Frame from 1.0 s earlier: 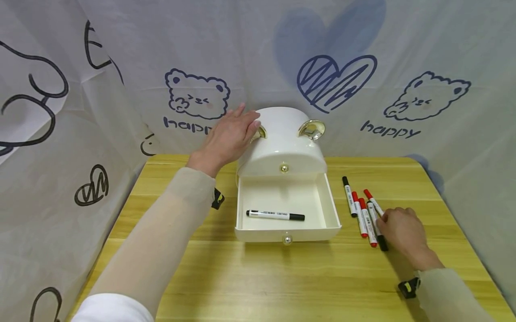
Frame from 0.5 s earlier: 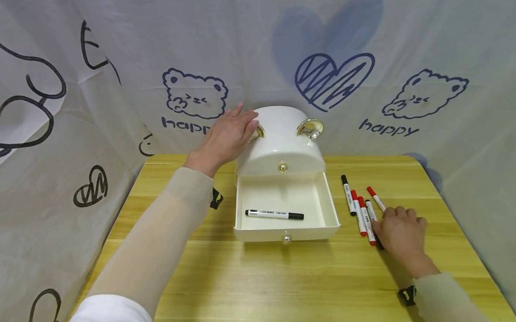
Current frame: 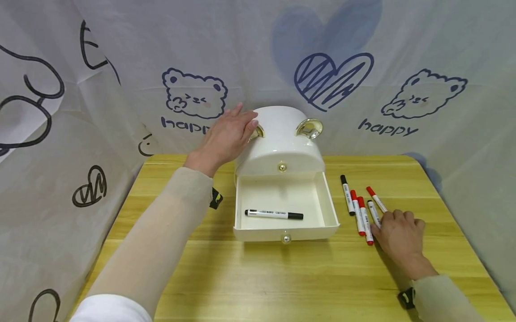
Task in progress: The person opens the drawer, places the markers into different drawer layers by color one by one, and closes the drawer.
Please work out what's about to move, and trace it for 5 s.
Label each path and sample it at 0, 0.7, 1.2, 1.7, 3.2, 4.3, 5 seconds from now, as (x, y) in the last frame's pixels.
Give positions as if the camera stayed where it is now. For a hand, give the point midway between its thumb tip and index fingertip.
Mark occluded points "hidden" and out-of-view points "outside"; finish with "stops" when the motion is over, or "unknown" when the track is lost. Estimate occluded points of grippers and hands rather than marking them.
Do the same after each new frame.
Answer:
black-capped marker: (377, 223) (381, 220) (377, 202) (357, 179) (279, 199) (280, 217) (280, 217)
right hand: (372, 223) (376, 221) (374, 202) (357, 180) (284, 197) (345, 176) (346, 196)

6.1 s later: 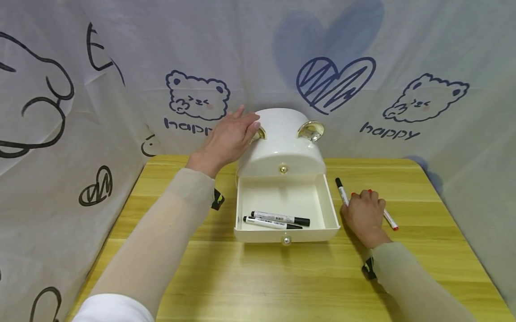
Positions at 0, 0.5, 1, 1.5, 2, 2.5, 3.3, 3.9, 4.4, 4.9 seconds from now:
black-capped marker: (344, 197) (341, 197) (350, 187) (362, 177) (351, 175) (314, 181) (287, 197) (283, 207) (283, 215) (283, 215)
right hand: (344, 206) (345, 206) (354, 197) (367, 188) (360, 184) (328, 186) (300, 198) (298, 200) (299, 197) (287, 232)

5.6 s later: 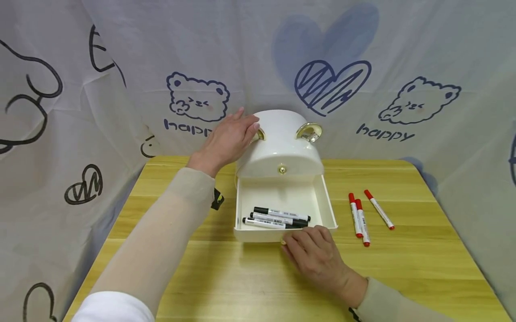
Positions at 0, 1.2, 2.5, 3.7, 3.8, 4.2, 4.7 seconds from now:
white middle drawer with pearl knob: (285, 214) (284, 199) (281, 182) stops
right hand: (281, 237) (281, 212) (281, 181) (279, 194) (279, 195) (280, 195) (278, 192)

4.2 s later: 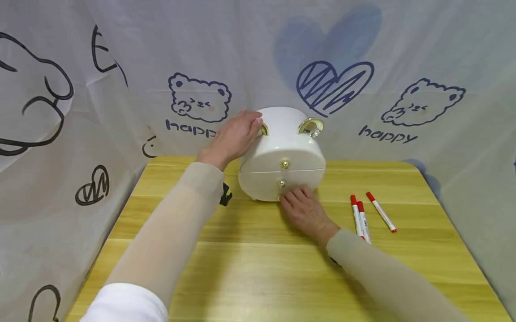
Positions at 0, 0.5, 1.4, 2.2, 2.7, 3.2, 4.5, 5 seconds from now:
white bottom drawer with pearl knob: (280, 196) (280, 196) (280, 199) (282, 210) (282, 215) stops
right hand: (281, 197) (279, 193) (280, 201) (280, 224) (280, 236) (283, 240) (292, 209) (308, 201)

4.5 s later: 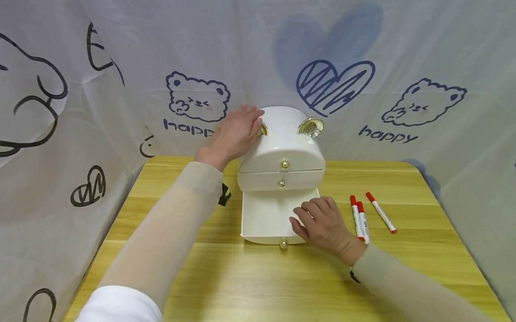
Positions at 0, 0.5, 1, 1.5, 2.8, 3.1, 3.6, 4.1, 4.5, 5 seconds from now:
thin red-capped marker: (381, 213) (381, 213) (381, 213) (381, 213) (382, 211) (381, 212) (383, 201) (373, 187) (348, 187) (305, 200)
right hand: (291, 210) (308, 202) (330, 192) (362, 189) (380, 216) (378, 217) (382, 206) (372, 192) (351, 192) (310, 201)

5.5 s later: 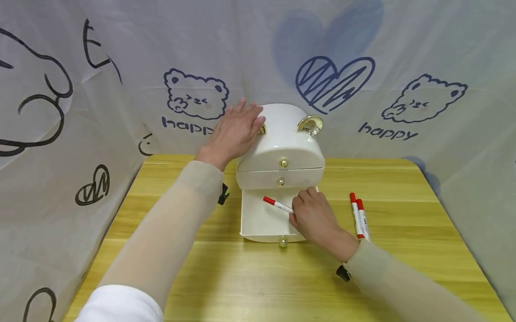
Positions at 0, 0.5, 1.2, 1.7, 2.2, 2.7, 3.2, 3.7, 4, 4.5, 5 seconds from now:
thin red-capped marker: (286, 208) (281, 214) stops
thick red-capped marker: (364, 223) (364, 223) (364, 223) (364, 223) (364, 223) (364, 223) (363, 222) (380, 216) (382, 214) (378, 204) (352, 194)
right hand: (293, 209) (287, 212) (290, 210) (301, 203) (336, 194) (360, 207) (360, 218) (373, 217) (375, 216) (371, 209) (351, 197)

